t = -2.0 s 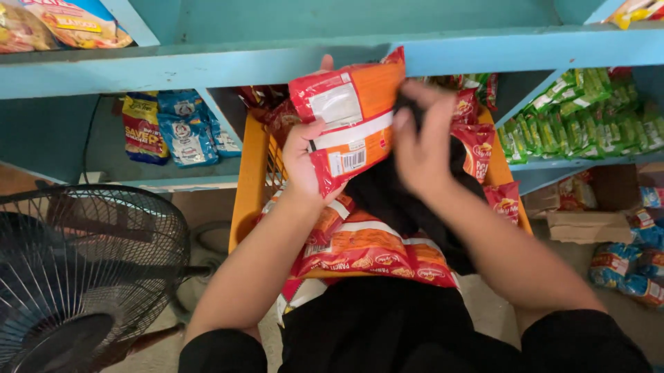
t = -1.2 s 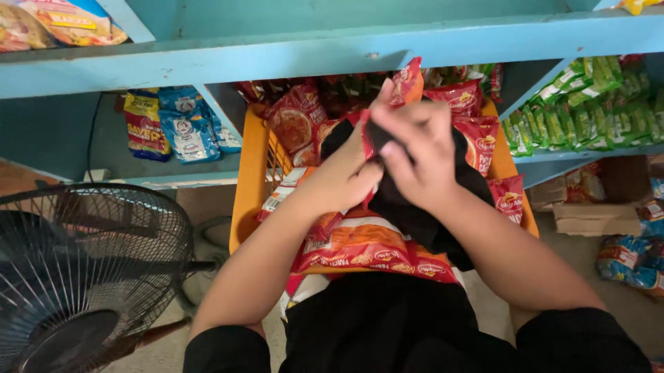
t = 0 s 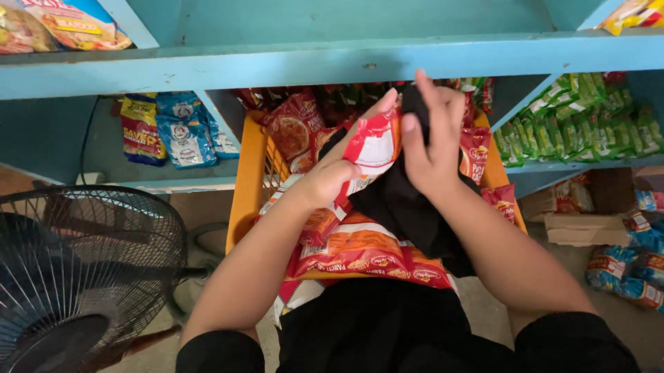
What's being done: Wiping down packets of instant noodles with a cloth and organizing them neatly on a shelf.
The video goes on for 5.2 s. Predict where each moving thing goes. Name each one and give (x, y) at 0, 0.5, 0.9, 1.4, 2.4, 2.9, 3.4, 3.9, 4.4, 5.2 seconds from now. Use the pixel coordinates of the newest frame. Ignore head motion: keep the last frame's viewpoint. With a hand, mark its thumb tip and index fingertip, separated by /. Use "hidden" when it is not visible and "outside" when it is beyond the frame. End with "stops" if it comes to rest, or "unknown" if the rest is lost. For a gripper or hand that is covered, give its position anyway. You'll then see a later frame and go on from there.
red instant noodle packet: (373, 145) (359, 112) (334, 105) (335, 101) (392, 110) (388, 122) (395, 114) (387, 93) outside outside
black cloth: (410, 197) (433, 172) (414, 202) (405, 181) (417, 202) stops
left hand: (355, 176)/(391, 101) (321, 147)/(343, 100) (287, 136)/(308, 85) (287, 132)/(301, 81) (336, 117)/(340, 84) (355, 131)/(353, 109) (355, 127)/(352, 109) (348, 75)/(338, 49) outside outside
right hand: (409, 114)/(420, 75) (356, 172)/(347, 132) (363, 153)/(361, 113) (414, 95)/(426, 56) (441, 96)/(437, 108) (437, 99)/(427, 114) (451, 86)/(439, 105) (407, 116)/(410, 76) outside outside

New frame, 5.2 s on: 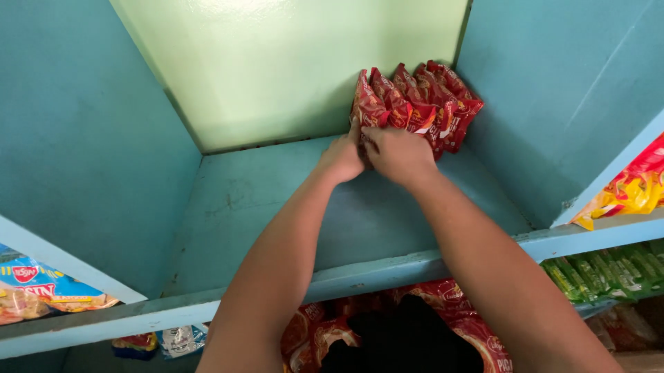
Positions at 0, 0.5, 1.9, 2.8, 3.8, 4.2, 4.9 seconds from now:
black cloth: (405, 340) (405, 340) (519, 333) outside (443, 363) (484, 313) outside
red instant noodle packet: hidden hidden (309, 307) (345, 356) (361, 366) (331, 347) outside
left hand: (361, 159)/(353, 119) (353, 166)/(342, 120) (298, 297)/(287, 276) (330, 331)/(308, 312) (343, 303)/(342, 295) (305, 299)/(310, 273) (378, 327)/(391, 310)
right hand: (369, 148)/(368, 137) (372, 150)/(367, 135) (530, 276)/(523, 278) outside/(396, 333) outside/(373, 371) (549, 265)/(521, 242) (432, 290)/(432, 269)

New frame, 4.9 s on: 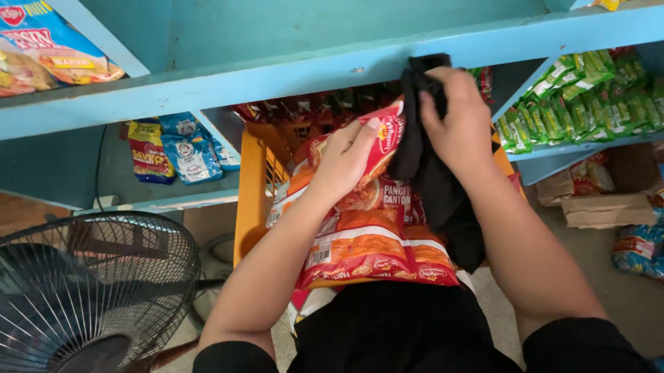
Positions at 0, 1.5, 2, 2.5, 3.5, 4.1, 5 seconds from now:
black cloth: (436, 171) (444, 139) (443, 138) (443, 139) (445, 163) (436, 178) (445, 147)
red instant noodle packet: (371, 153) (363, 171) (358, 170) (371, 116) (366, 153) (374, 149) (355, 163)
left hand: (372, 128)/(385, 120) (367, 124)/(387, 80) (363, 118)/(382, 74) (350, 110)/(371, 71) (360, 113)/(383, 74) (364, 120)/(394, 84) (348, 103)/(382, 83)
right hand: (430, 99)/(435, 72) (378, 146)/(382, 128) (364, 162)/(369, 147) (368, 158)/(369, 144) (391, 135)/(394, 120) (415, 102)/(423, 86) (371, 143)/(373, 126)

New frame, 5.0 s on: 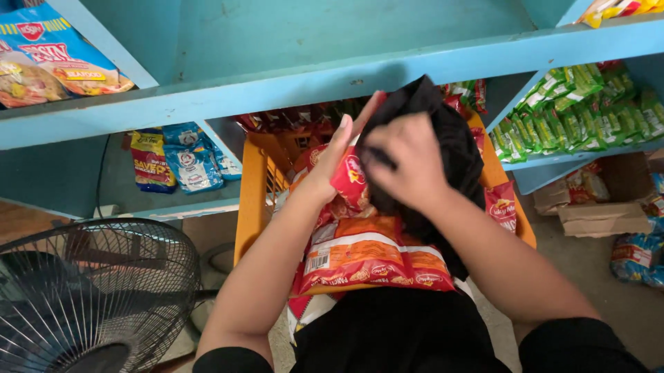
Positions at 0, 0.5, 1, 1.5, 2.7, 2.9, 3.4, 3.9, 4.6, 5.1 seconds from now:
black cloth: (441, 155) (425, 186) (423, 186) (437, 182) (426, 145) (422, 180) (419, 187) (421, 187) (426, 154) (424, 149)
red instant noodle packet: (353, 171) (365, 157) (369, 160) (370, 163) (339, 141) (362, 153) (358, 160) (361, 158) (341, 159) (349, 144)
left hand: (346, 113)/(379, 94) (355, 119)/(381, 102) (362, 119)/(391, 100) (368, 122)/(394, 100) (329, 100)/(366, 89) (341, 106)/(382, 93) (345, 107)/(378, 93) (350, 112)/(383, 103) (362, 105)/(379, 105) (353, 112)/(375, 92)
right hand: (368, 151)/(370, 136) (390, 127)/(394, 115) (393, 128)/(397, 116) (389, 145)/(392, 145) (343, 200)/(338, 171) (382, 128)/(385, 111) (369, 145)/(373, 115) (380, 135)/(383, 111) (339, 193)/(336, 175) (344, 201)/(337, 179)

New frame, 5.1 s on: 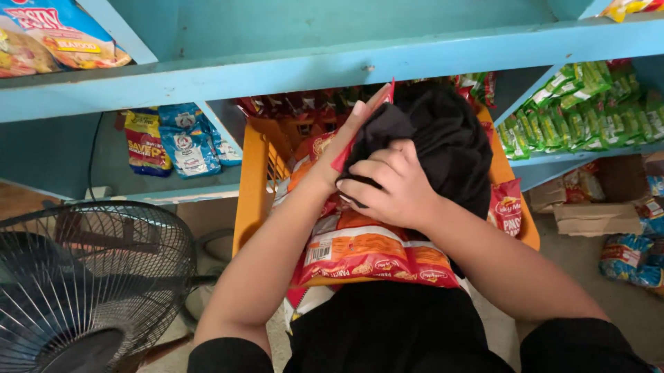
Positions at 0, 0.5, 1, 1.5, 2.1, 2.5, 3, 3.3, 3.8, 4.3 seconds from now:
black cloth: (436, 145) (427, 183) (452, 157) (452, 157) (457, 160) (431, 186) (433, 180) (438, 185) (441, 179) (434, 182)
red instant noodle packet: (355, 137) (367, 154) (357, 139) (363, 139) (362, 153) (372, 153) (394, 129) (396, 114) (380, 110) (374, 102)
left hand: (361, 103)/(384, 84) (364, 113)/(386, 107) (353, 103)/(375, 87) (366, 106)/(382, 85) (376, 111)/(385, 101) (380, 102)/(395, 94) (374, 158)/(393, 92) (396, 129)/(394, 86) (372, 106)/(396, 73) (365, 126)/(372, 109)
right hand: (350, 196)/(343, 173) (382, 130)/(407, 76) (354, 170)/(368, 148) (353, 173)/(356, 162) (369, 147)/(375, 139) (398, 100)/(405, 84) (434, 85)/(434, 92) (412, 118)/(446, 85) (384, 140)/(396, 104) (405, 122)/(438, 72)

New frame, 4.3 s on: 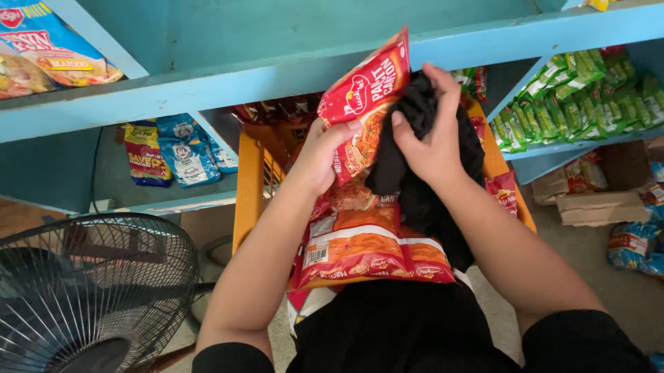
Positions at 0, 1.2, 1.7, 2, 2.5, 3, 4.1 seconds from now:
black cloth: (425, 181) (439, 150) (438, 152) (411, 147) (421, 167) (429, 140) (418, 178)
red instant noodle packet: (363, 104) (314, 79) (304, 83) (309, 82) (333, 89) (332, 87) (342, 91)
left hand: (355, 128)/(362, 111) (305, 96)/(326, 86) (285, 88)/(318, 76) (293, 92)/(316, 77) (307, 100)/(340, 87) (309, 98)/(341, 83) (344, 119)/(337, 94)
right hand: (394, 122)/(424, 71) (347, 190)/(335, 145) (366, 155)/(357, 109) (413, 125)/(414, 88) (422, 113)/(421, 69) (482, 131)/(461, 113) (397, 122)/(404, 76)

